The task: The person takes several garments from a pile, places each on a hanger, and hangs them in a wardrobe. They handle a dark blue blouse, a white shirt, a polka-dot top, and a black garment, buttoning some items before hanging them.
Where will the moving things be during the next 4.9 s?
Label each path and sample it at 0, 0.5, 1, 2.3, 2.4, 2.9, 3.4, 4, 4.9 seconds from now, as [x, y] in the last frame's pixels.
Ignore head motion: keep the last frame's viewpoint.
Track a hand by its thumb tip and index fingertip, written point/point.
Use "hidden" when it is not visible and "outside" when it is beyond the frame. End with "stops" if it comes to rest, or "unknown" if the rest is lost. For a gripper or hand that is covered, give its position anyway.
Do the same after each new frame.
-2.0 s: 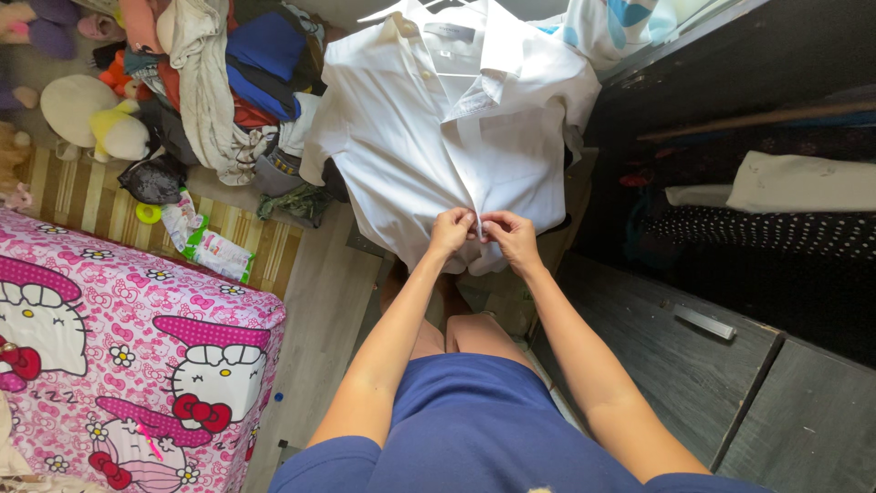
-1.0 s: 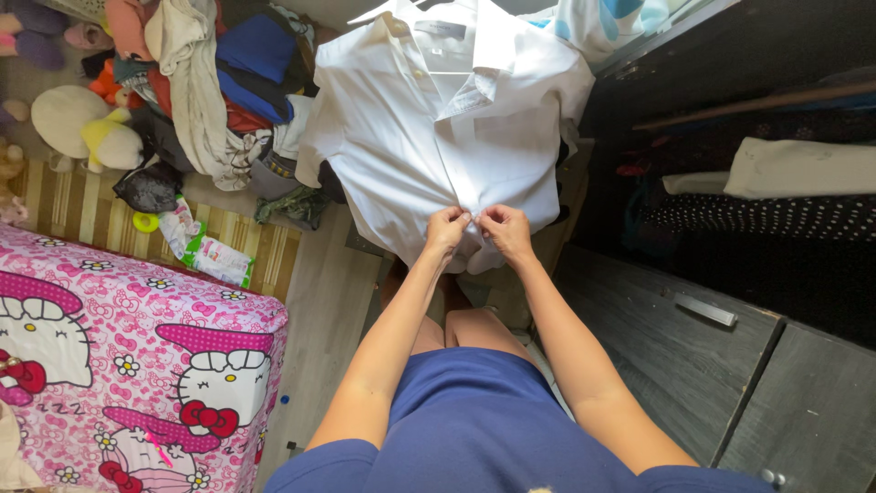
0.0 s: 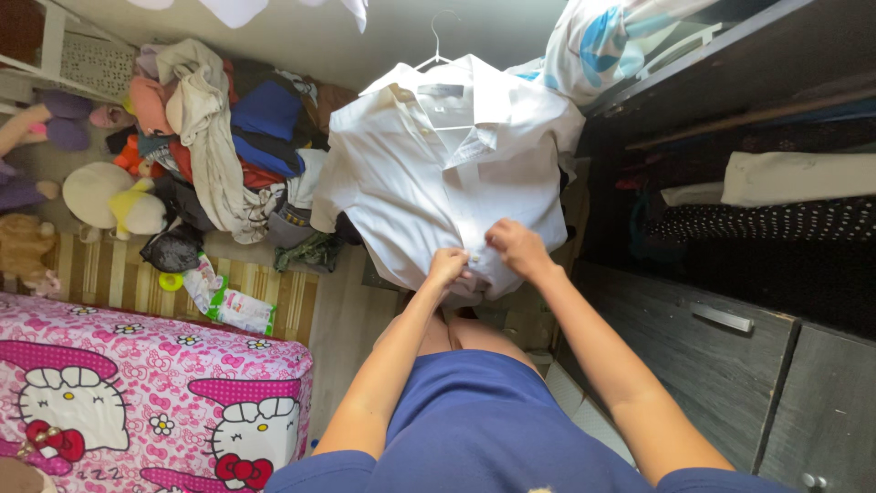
white button-up shirt: [452, 185] [449, 190] [445, 191] [443, 190] [441, 190] [441, 197] [439, 202] [442, 202] [584, 316]
white wire hanger: [438, 59] [438, 59] [438, 59] [438, 59] [438, 59] [438, 59] [438, 59] [413, 76] [859, 374]
left hand: [468, 252]/[468, 252] [425, 151]/[420, 149] [428, 140]/[421, 136] [439, 145]/[439, 143] [438, 146]/[438, 143] [429, 148]/[429, 148] [429, 160]/[431, 161] [427, 188]/[430, 185] [543, 232]/[573, 222]
right hand: [494, 240]/[492, 236] [473, 164]/[482, 163] [457, 150]/[462, 151] [449, 149]/[445, 146] [448, 149]/[444, 146] [436, 153]/[435, 148] [438, 157]/[437, 161] [404, 104]/[417, 90] [772, 276]/[772, 274]

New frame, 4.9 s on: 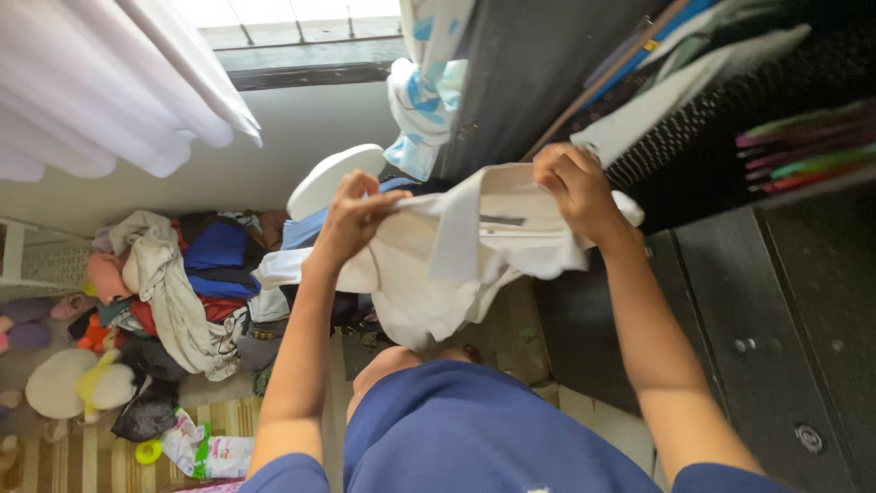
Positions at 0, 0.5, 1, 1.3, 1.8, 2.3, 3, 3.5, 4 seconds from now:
white button-up shirt: [445, 260] [506, 260] [520, 220] [492, 224] [535, 251] [536, 233] [533, 198] [547, 186] [603, 166]
white wire hanger: [541, 192] [631, 157] [672, 135] [694, 123] [695, 135] [633, 124] [634, 107] [671, 95] [763, 77]
black polka-dot top: [671, 137] [671, 137] [671, 137] [671, 137] [671, 137] [671, 137] [663, 93] [675, 73] outside
left hand: [398, 214]/[408, 196] [414, 216]/[418, 202] [324, 232]/[329, 232] [277, 238]/[284, 238] [481, 370]/[517, 385] [539, 225]/[543, 174] [518, 180]/[538, 163] [536, 180]/[553, 165] [618, 137]/[632, 130]
right hand: [539, 177]/[544, 178] [619, 145]/[616, 145] [729, 116]/[731, 109] [710, 117]/[699, 119] [703, 120]/[695, 119] [617, 132]/[610, 132] [710, 34]/[741, 35] [703, 44]/[729, 29] [695, 183]/[699, 185]

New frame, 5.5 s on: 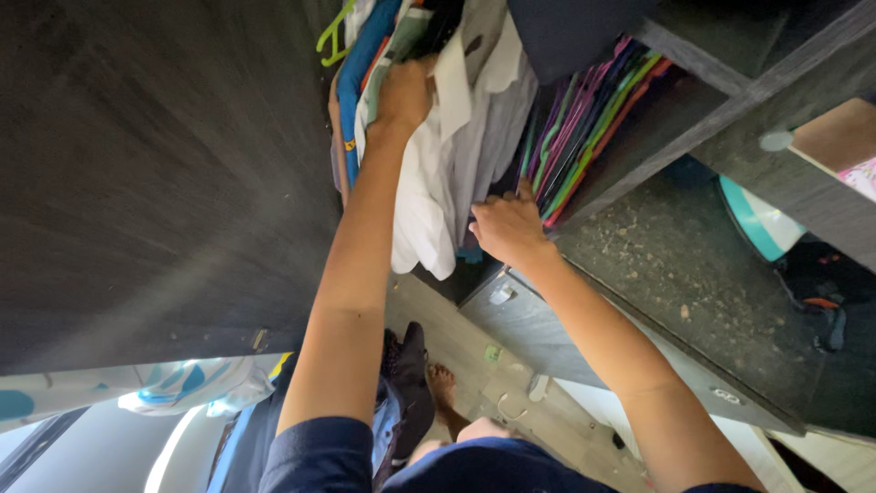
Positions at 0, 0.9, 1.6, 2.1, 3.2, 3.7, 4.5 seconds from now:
purple hanger: hidden [499, 132] [436, 138] [416, 415] [469, 350] [432, 382] [379, 410]
black trousers: [260, 445] [260, 445] [260, 445] [260, 445] [305, 424] [309, 426] [258, 433]
left hand: [431, 80]/[441, 54] [488, 118]/[481, 106] [396, 204]/[399, 200] [373, 462]/[377, 459] outside outside/[223, 485] [337, 447]/[341, 411]
right hand: [473, 225]/[484, 216] [472, 218]/[469, 211] [458, 267]/[457, 247] [390, 427]/[386, 425] [449, 335]/[455, 332] [410, 360]/[418, 362] [363, 381]/[371, 386]

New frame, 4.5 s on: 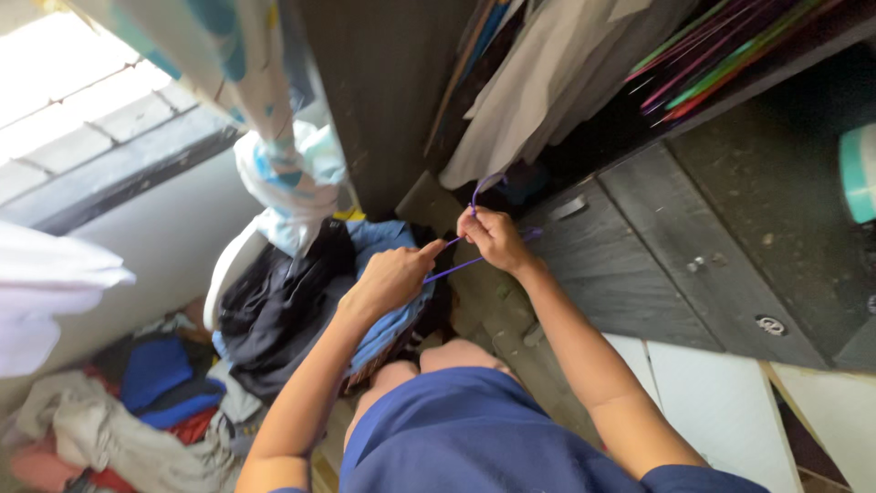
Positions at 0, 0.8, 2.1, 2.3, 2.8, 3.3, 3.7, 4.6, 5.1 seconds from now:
purple hanger: [472, 244] outside hidden hidden hidden hidden hidden hidden hidden
green plastic hanger: outside outside outside outside [489, 201] [525, 218] [509, 222] [370, 271] [400, 348]
black trousers: [281, 308] [281, 308] [281, 308] [281, 308] [281, 308] [352, 272] [360, 264] [295, 477] [322, 346]
left hand: [429, 261]/[441, 232] outside outside outside [421, 280]/[424, 269] [293, 279]/[292, 257] [280, 272]/[277, 263] outside [165, 492]/[158, 479]
right hand: [465, 215]/[465, 227] [614, 119]/[610, 115] [616, 115]/[614, 111] [598, 142]/[597, 137] [499, 190]/[503, 167] [533, 200]/[533, 206] [517, 204]/[516, 196] [363, 246]/[371, 223] [294, 360]/[292, 353]

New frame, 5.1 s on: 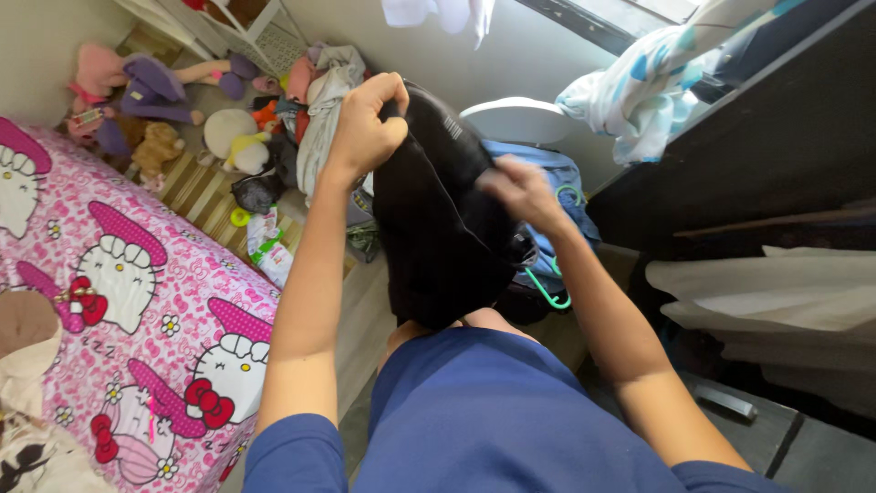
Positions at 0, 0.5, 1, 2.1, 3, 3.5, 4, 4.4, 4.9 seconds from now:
black trousers: [438, 212] [522, 217] [499, 197] [500, 174] [445, 137] [548, 119] [635, 165] [604, 297] [596, 247]
left hand: [394, 132]/[400, 123] [475, 205]/[487, 184] [432, 101]/[444, 110] [484, 93]/[468, 89] [427, 116]/[408, 72] [449, 180]/[452, 154] [405, 208]/[406, 199] [420, 280]/[425, 275] [508, 265]/[511, 249]
right hand: [488, 182]/[489, 179] [603, 185]/[619, 193] [655, 204]/[625, 185] [588, 124]/[599, 129] [450, 48]/[479, 14] unknown

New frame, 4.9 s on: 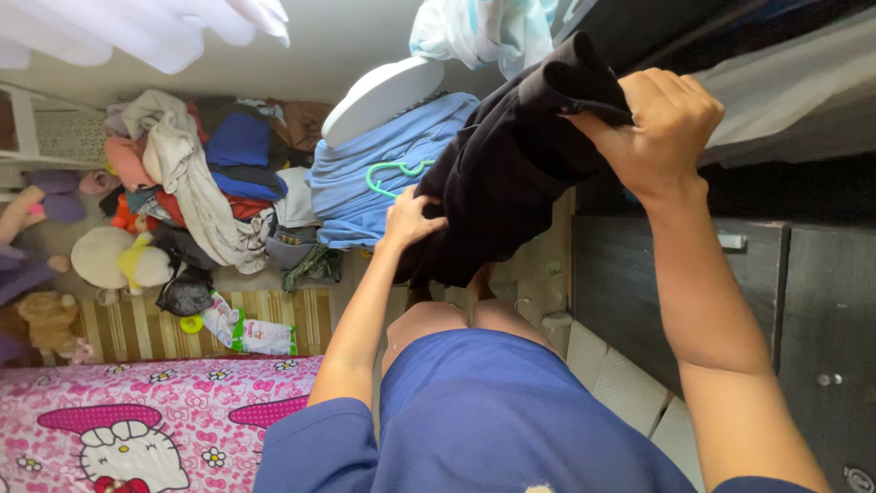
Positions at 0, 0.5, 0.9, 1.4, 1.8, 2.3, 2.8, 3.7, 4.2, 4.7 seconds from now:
green plastic hanger: [408, 178] [408, 178] [443, 146] [450, 136] [450, 151] [487, 179] [531, 158] outside [838, 151] [836, 132]
black trousers: [500, 171] [531, 172] [462, 181] [480, 184] [468, 201] [453, 214] [473, 173] [683, 199] [621, 173] [614, 165]
left hand: [442, 224]/[435, 206] [416, 233]/[413, 226] [410, 172]/[414, 151] [412, 190]/[404, 158] [407, 189]/[409, 182] [401, 226]/[406, 218] [422, 193]/[432, 184] [648, 114]/[643, 94] [616, 70]/[610, 74] [597, 102]/[599, 91]
right hand: [566, 112]/[619, 116] [613, 118]/[675, 133] [504, 207]/[532, 197] [556, 212]/[560, 192] [488, 252]/[484, 237] [416, 174]/[421, 167] [523, 200]/[530, 186] outside [811, 132]/[819, 127] [772, 123]/[773, 125]

